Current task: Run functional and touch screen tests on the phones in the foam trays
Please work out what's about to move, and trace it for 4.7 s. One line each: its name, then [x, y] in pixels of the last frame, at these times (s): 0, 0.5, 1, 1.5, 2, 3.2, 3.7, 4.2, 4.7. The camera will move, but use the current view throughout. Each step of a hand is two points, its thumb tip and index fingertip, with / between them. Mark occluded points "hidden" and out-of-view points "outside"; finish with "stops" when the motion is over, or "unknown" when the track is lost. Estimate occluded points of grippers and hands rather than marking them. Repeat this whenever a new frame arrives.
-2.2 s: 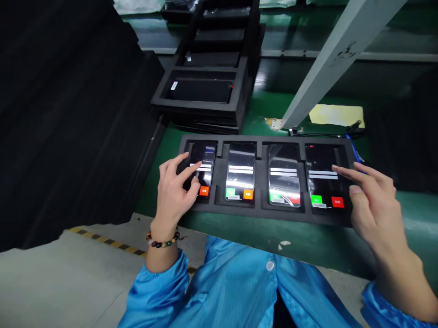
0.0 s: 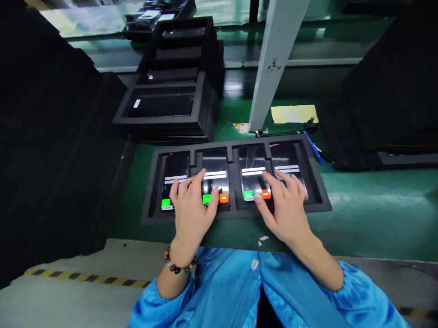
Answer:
left hand: [215, 188]/[206, 170] [219, 192]/[207, 174] [214, 194]/[199, 172] [203, 208]/[200, 196] [165, 214]/[162, 205] [157, 186]/[158, 174] [169, 189]/[162, 172] [189, 176]/[176, 153] [186, 166]/[178, 146]
right hand: [257, 197]/[261, 175] [251, 205]/[256, 179] [256, 200]/[260, 175] [278, 211]/[270, 195] [287, 198]/[274, 182] [249, 200]/[234, 188] [292, 182]/[282, 166] [296, 168]/[292, 155] [303, 163]/[296, 156]

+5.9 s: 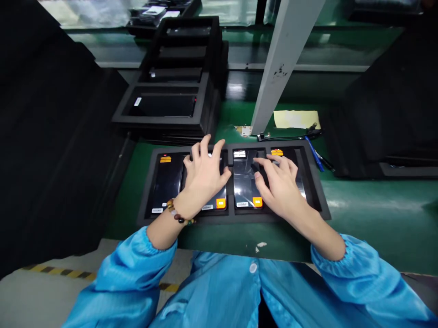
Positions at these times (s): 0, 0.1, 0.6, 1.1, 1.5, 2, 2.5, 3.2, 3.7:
left hand: [225, 168]/[223, 141] [223, 168]/[222, 141] [219, 165]/[223, 144] [219, 166]/[222, 146] [218, 166]/[215, 144] [165, 183]/[149, 169] [156, 181]/[147, 171] [198, 198]/[208, 182] [199, 182]/[207, 167]
right hand: [259, 173]/[253, 162] [260, 173]/[253, 163] [260, 174]/[255, 165] [255, 177]/[254, 171] [260, 177]/[258, 166] [312, 180]/[307, 165] [312, 178]/[306, 165] [265, 198]/[256, 185] [258, 180]/[251, 170]

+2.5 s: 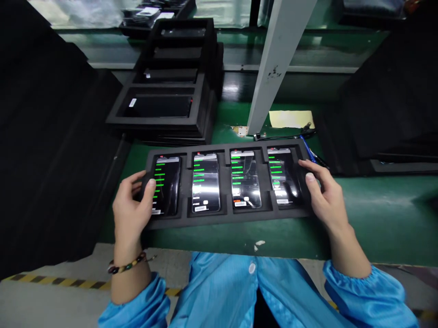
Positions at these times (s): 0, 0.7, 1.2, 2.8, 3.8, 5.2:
left hand: [153, 182]/[143, 172] [195, 199]/[205, 183] [197, 182]/[205, 167] [145, 188]/[146, 181] [152, 188]/[149, 175] [154, 186]/[147, 174]
right hand: [307, 176]/[302, 163] [263, 197]/[253, 184] [255, 179]/[248, 169] [252, 200]/[239, 191] [306, 169]/[297, 157] [308, 171]/[300, 160]

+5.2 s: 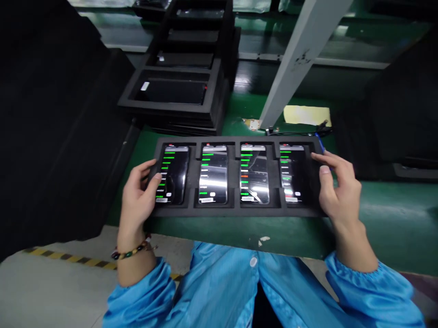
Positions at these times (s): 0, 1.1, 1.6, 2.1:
left hand: [162, 175]/[154, 162] [157, 175]/[151, 162] [166, 184]/[154, 162] [124, 178]/[142, 185]
right hand: [323, 170]/[314, 158] [238, 204]/[221, 194] [295, 181]/[286, 165] [327, 170]/[316, 157]

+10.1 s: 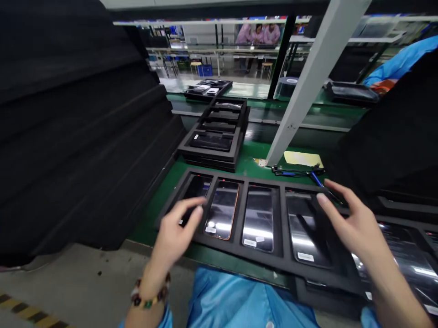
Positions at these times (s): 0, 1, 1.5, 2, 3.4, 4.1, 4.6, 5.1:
smartphone with pink cube wallpaper: [308, 228] [304, 221] [304, 220] [304, 220] [273, 210] [256, 204] stops
black smartphone with two white stickers: [259, 219] [259, 219] [259, 219] [259, 212] [311, 218] [290, 210] stops
orange-edged smartphone: [222, 209] [222, 209] [222, 209] [226, 209] [233, 197] [224, 209] [225, 206] [225, 201]
left hand: [202, 214]/[204, 206] [203, 202]/[200, 189] [204, 200]/[201, 188] [227, 202]/[230, 194] [297, 231]/[280, 230] [233, 204]/[233, 183] [233, 204]/[232, 182] [201, 196]/[192, 175]
right hand: [315, 198]/[320, 185] [319, 223]/[319, 213] [298, 226]/[301, 212] [254, 229]/[263, 199] [320, 230]/[320, 206] [254, 241]/[252, 222] [257, 248]/[255, 224] [263, 246]/[258, 224]

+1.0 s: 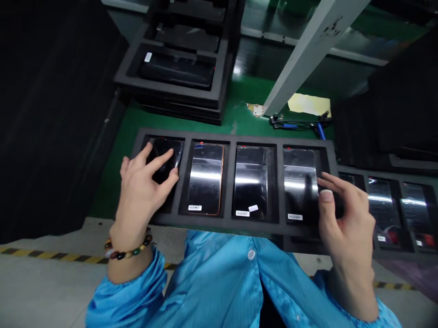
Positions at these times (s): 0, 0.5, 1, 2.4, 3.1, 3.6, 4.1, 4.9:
smartphone with pink cube wallpaper: [301, 185] [301, 185] [301, 185] [274, 182] [251, 178] stops
black smartphone with two white stickers: [250, 182] [250, 182] [251, 180] [314, 186] [299, 185] stops
orange-edged smartphone: [206, 179] [206, 179] [209, 179] [217, 166] [205, 182] [206, 179] stops
smartphone with colorful swirl wallpaper: [163, 171] [161, 173] [154, 169] [154, 169] [154, 169] [154, 169] [158, 171] [161, 179]
left hand: [177, 168]/[171, 151] [178, 166]/[172, 149] [209, 171]/[212, 160] [294, 199]/[275, 198] [218, 169]/[217, 142] [218, 168]/[215, 141] [172, 163]/[152, 131] [148, 190]/[151, 169]
right hand: [323, 192]/[320, 176] [299, 198]/[303, 178] [246, 204]/[259, 167] [321, 198]/[326, 170] [245, 214]/[243, 195] [248, 217]/[246, 195] [253, 213]/[250, 194] [253, 189]/[250, 163]

